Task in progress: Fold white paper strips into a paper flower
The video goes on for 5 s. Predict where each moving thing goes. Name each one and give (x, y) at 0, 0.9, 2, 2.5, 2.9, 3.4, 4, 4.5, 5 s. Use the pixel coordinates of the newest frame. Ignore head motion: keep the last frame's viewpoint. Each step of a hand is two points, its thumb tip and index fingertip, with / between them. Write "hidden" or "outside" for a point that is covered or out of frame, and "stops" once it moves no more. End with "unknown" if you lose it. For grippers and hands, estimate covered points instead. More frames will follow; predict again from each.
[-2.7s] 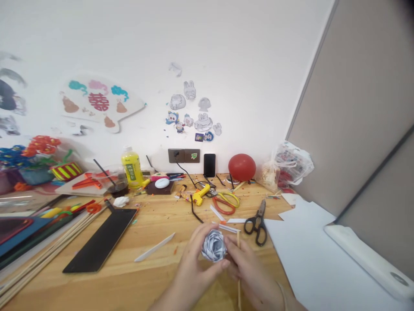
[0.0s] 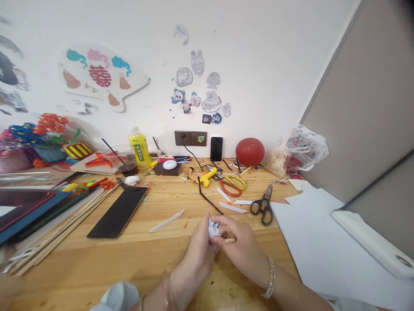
white paper flower: (213, 229) (214, 225) (218, 230) (216, 226) (214, 233) (217, 236) (215, 230) (216, 234) (217, 240)
thin wooden stick: (226, 241) (233, 239) (226, 235) (229, 229) (229, 235) (222, 243) (221, 239) (227, 241) (221, 250)
right hand: (218, 237)/(207, 221) (218, 236)/(216, 221) (220, 235)/(222, 244) (219, 231)/(219, 235) (216, 241)/(216, 233) (218, 241)/(224, 246) (222, 236)/(220, 244) (216, 252)/(215, 236) (219, 243)/(222, 249)

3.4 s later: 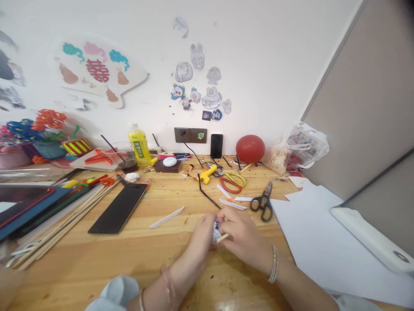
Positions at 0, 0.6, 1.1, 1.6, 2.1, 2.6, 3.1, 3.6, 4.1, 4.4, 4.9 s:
white paper flower: (217, 232) (215, 226) (215, 230) (217, 235) (216, 229) (218, 231) (221, 224) (219, 231) (219, 228) (219, 228) (218, 232)
thin wooden stick: (222, 238) (221, 235) (227, 237) (221, 246) (225, 231) (225, 238) (237, 214) (240, 209) (229, 221) (231, 218) (226, 222)
left hand: (220, 219)/(222, 223) (214, 211)/(218, 218) (216, 214)/(218, 220) (225, 219)/(226, 224) (217, 215)/(221, 220) (224, 216)/(224, 223) (220, 209)/(224, 213) (220, 209)/(223, 220) (220, 208)/(221, 216) (222, 209)/(221, 217) (225, 214)/(220, 219)
right hand: (218, 237)/(223, 241) (222, 232)/(220, 239) (216, 247)/(215, 232) (218, 239)/(222, 244) (216, 251)/(218, 233) (216, 240)/(223, 243) (231, 215)/(228, 207) (238, 210)/(231, 207) (226, 222)/(216, 208) (225, 218)/(224, 210) (223, 223)/(218, 212)

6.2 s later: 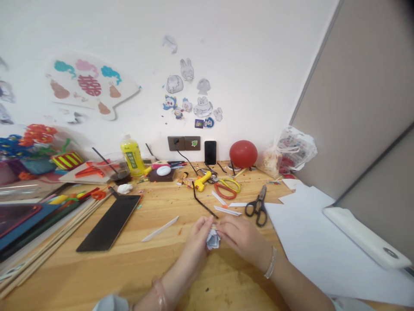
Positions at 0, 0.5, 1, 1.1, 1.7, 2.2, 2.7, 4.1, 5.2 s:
white paper flower: (213, 238) (214, 238) (215, 239) (215, 239) (215, 241) (216, 240) (213, 236) (213, 227) (216, 230)
thin wooden stick: (218, 227) (219, 227) (225, 230) (223, 229) (221, 229) (218, 227) (232, 216) (220, 214) (221, 222)
left hand: (217, 217)/(216, 226) (215, 216)/(216, 225) (216, 218)/(217, 226) (216, 218)/(216, 227) (216, 218)/(218, 228) (215, 216)/(219, 226) (210, 214)/(216, 223) (208, 215)/(212, 214) (213, 217)/(216, 217)
right hand: (220, 230)/(216, 236) (219, 228)/(218, 234) (220, 228)/(221, 237) (219, 228)/(220, 236) (217, 227)/(220, 234) (220, 229)/(219, 230) (232, 219)/(222, 214) (222, 223)/(214, 219) (224, 223)/(217, 216)

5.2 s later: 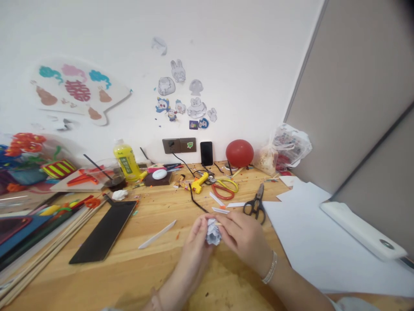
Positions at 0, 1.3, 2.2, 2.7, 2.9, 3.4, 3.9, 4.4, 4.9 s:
white paper flower: (213, 232) (214, 234) (216, 235) (217, 237) (214, 232) (211, 223) (212, 232) (213, 235) (213, 235)
thin wooden stick: (219, 224) (219, 224) (223, 225) (223, 225) (235, 208) (223, 216) (231, 227) (224, 227) (225, 223)
left hand: (210, 219)/(213, 219) (210, 220)/(214, 222) (210, 221)/(216, 223) (209, 222)/(216, 222) (203, 220)/(212, 218) (221, 231)/(207, 213) (225, 238)/(215, 219) (222, 239)/(217, 221) (223, 239)/(218, 222)
right hand: (222, 225)/(214, 219) (221, 233)/(214, 233) (223, 226)/(219, 231) (226, 224)/(220, 224) (243, 213)/(230, 204) (227, 219)/(217, 205) (222, 224)/(214, 217) (224, 225)/(224, 231) (223, 223)/(219, 227)

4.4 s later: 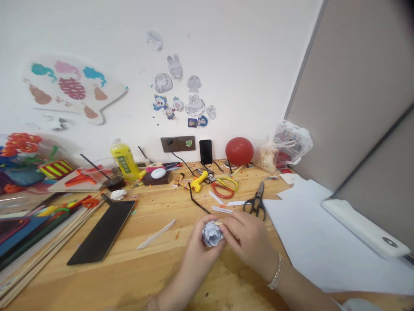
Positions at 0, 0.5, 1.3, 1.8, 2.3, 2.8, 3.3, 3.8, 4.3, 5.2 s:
thin wooden stick: (224, 226) (224, 223) (219, 223) (221, 226) (221, 227) (226, 210) (229, 227) (230, 224) (230, 224) (225, 225)
left hand: (222, 238)/(216, 221) (223, 238)/(218, 221) (222, 239)/(219, 221) (221, 239)/(221, 221) (223, 243)/(223, 223) (218, 237)/(209, 216) (216, 237)/(208, 215) (213, 243)/(213, 216) (214, 244)/(218, 218) (212, 243)/(213, 216)
right hand: (223, 225)/(224, 231) (222, 222)/(219, 227) (225, 226)/(221, 226) (221, 228)/(222, 234) (225, 228)/(222, 230) (231, 217)/(221, 208) (223, 223)/(218, 227) (220, 226)/(218, 229) (220, 225)/(221, 234) (225, 229)/(224, 228)

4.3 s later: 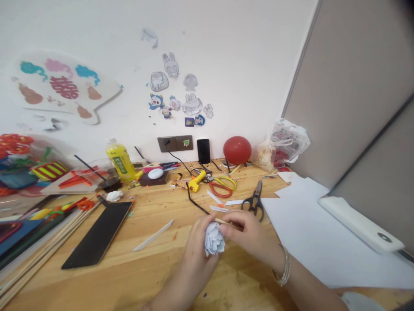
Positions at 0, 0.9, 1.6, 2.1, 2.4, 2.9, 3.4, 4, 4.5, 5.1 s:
white paper flower: (214, 239) (212, 239) (212, 238) (213, 240) (214, 240) (215, 242) (215, 242) (211, 231) (209, 236) (213, 238)
thin wooden stick: (228, 224) (222, 225) (219, 225) (218, 226) (218, 227) (218, 227) (218, 227) (229, 213) (222, 223) (223, 224)
left hand: (211, 244)/(215, 218) (210, 244)/(211, 216) (209, 244)/(212, 217) (209, 245)/(213, 218) (209, 245)/(213, 218) (212, 245)/(216, 220) (214, 245)/(216, 222) (217, 239)/(209, 216) (216, 237)/(210, 217) (215, 240)/(217, 219)
right hand: (218, 224)/(219, 234) (222, 229)/(222, 228) (223, 229)/(215, 228) (222, 229)/(219, 229) (221, 230)/(217, 228) (223, 229)/(219, 230) (224, 229)/(219, 232) (242, 220)/(230, 209) (219, 227)/(211, 217) (218, 222)/(216, 234)

